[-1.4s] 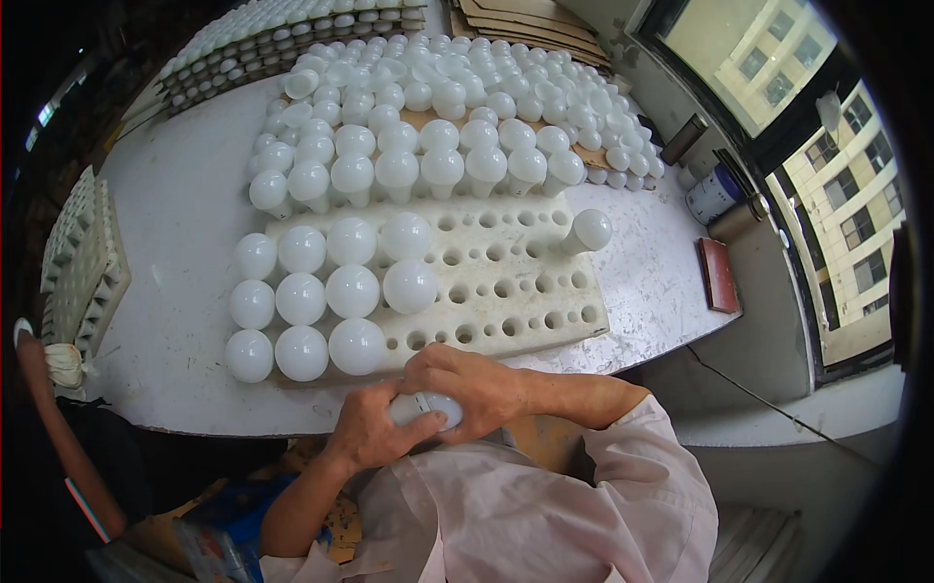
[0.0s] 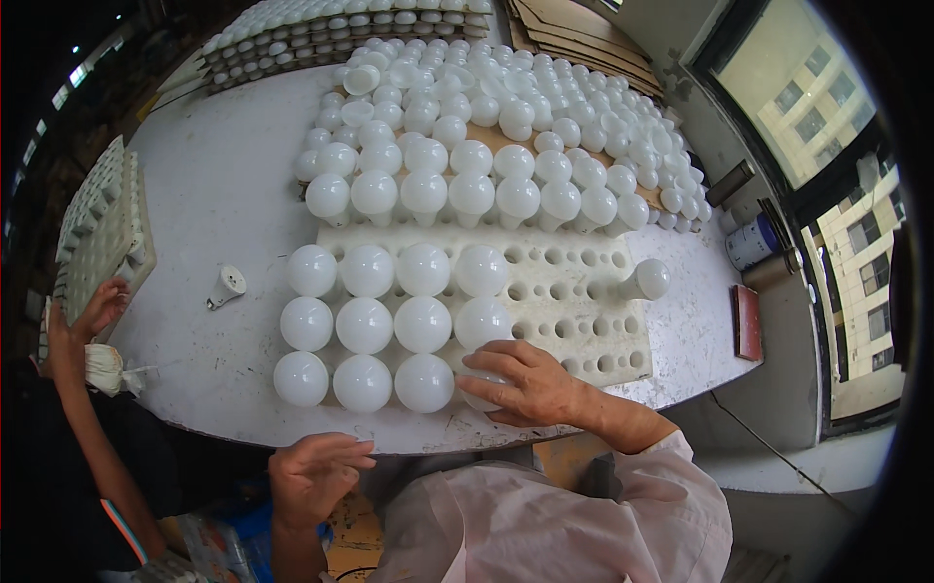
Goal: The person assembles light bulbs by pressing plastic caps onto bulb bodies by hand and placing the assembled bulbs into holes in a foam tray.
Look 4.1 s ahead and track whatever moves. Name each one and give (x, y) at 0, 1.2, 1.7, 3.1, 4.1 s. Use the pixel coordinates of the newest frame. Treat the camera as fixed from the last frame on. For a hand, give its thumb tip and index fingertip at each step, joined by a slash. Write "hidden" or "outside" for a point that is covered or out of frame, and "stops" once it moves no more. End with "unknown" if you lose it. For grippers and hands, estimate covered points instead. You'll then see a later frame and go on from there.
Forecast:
white LED bulb body: (228, 286) (209, 287) (421, 431) (482, 467) (494, 470)
white plastic dome cap: hidden (571, 128) (559, 307) (502, 447) (502, 451)
left hand: (358, 474)/(358, 441) (224, 315)/(209, 301) (421, 467)/(421, 415) (496, 475)/(485, 426) (501, 459)/(469, 443)
right hand: (494, 409)/(460, 380) (564, 141)/(568, 109) (566, 354)/(551, 254) (488, 468)/(464, 432) (489, 462)/(483, 448)

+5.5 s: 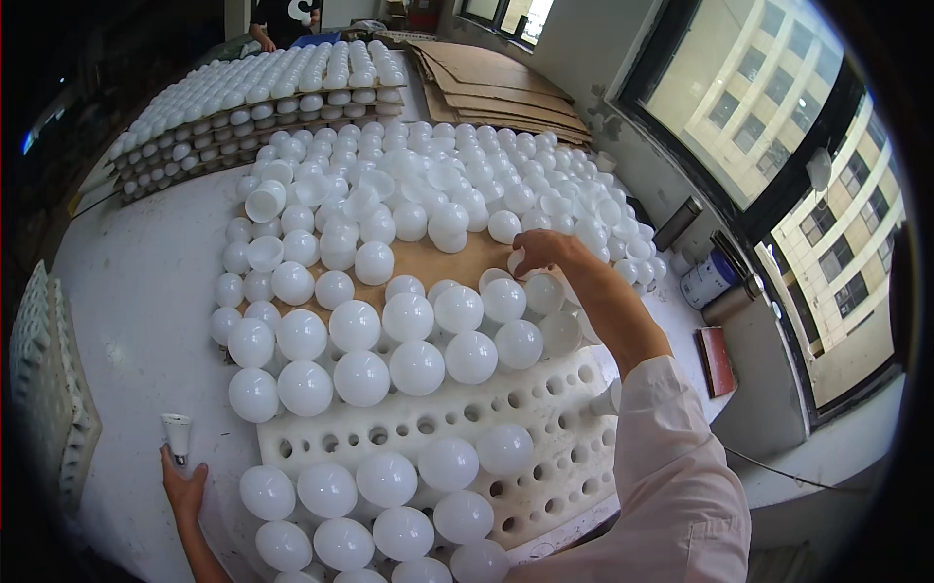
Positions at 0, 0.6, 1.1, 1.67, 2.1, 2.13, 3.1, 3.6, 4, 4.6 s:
white LED bulb body: (177, 436) (154, 467) outside outside outside outside outside (598, 509) hidden hidden
white plastic dome cap: (521, 262) (616, 371) outside outside outside outside outside (615, 459) (549, 426) (549, 426)
left hand: (196, 473)/(165, 447) (180, 473)/(165, 452) outside outside outside outside outside outside outside (237, 582)/(241, 582)
right hand: (518, 274)/(517, 245) (646, 407)/(591, 317) outside/(502, 572) outside outside outside outside (579, 490)/(597, 450) (558, 354)/(558, 316) (576, 229)/(601, 202)

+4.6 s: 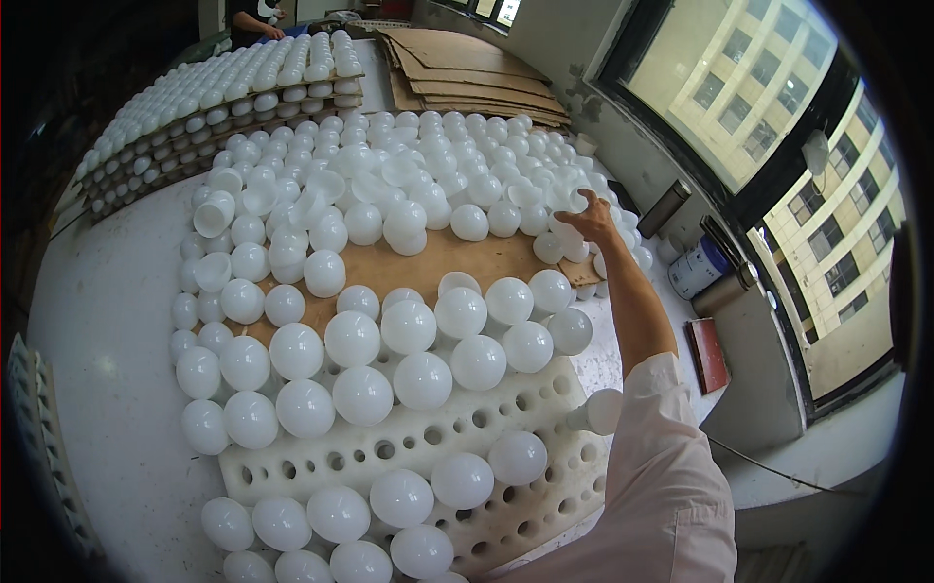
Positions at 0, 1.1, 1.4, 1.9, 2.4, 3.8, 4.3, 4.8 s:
white plastic dome cap: (571, 223) (597, 374) (565, 492) (590, 469) (575, 472) outside outside outside
left hand: outside outside (199, 578)/(205, 568) (239, 582)/(250, 576) (256, 569)/(244, 562) outside outside outside
right hand: (557, 221)/(585, 190) (593, 405)/(592, 355) (578, 512)/(557, 473) (597, 492)/(585, 423) (581, 494)/(572, 437) outside/(516, 571) outside outside

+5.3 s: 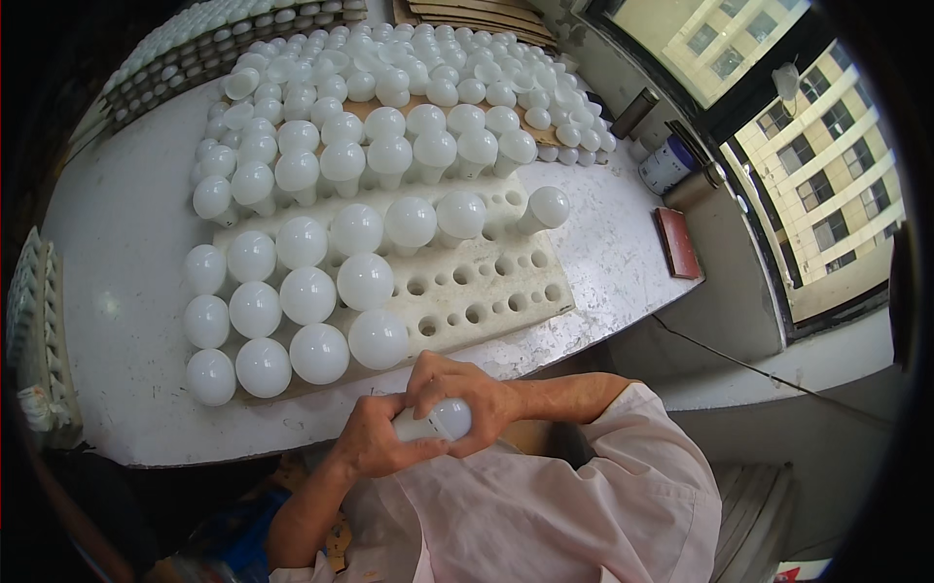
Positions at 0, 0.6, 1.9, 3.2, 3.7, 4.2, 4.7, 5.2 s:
white plastic dome cap: (451, 418) (529, 212) (507, 213) stops
white LED bulb body: (414, 426) (504, 222) hidden hidden hidden hidden hidden hidden
white LED bulb body: hidden hidden (134, 321) (394, 419) (402, 417) (408, 428) (425, 410) hidden
white plastic dome cap: hidden hidden (405, 80) (446, 381) (437, 403) (449, 422) (464, 390) (421, 271)
left hand: (444, 448)/(429, 414) (407, 453)/(405, 418) (169, 441)/(160, 420) (416, 458)/(405, 413) (426, 447)/(412, 410) (437, 449)/(421, 416) (432, 452)/(411, 405) (379, 467)/(370, 424)
right hand: (440, 440)/(421, 414) (513, 239)/(512, 192) (410, 104)/(412, 80) (453, 428)/(406, 360) (445, 443)/(399, 380) (433, 445)/(407, 414) (461, 416)/(445, 372) (428, 273)/(412, 227)

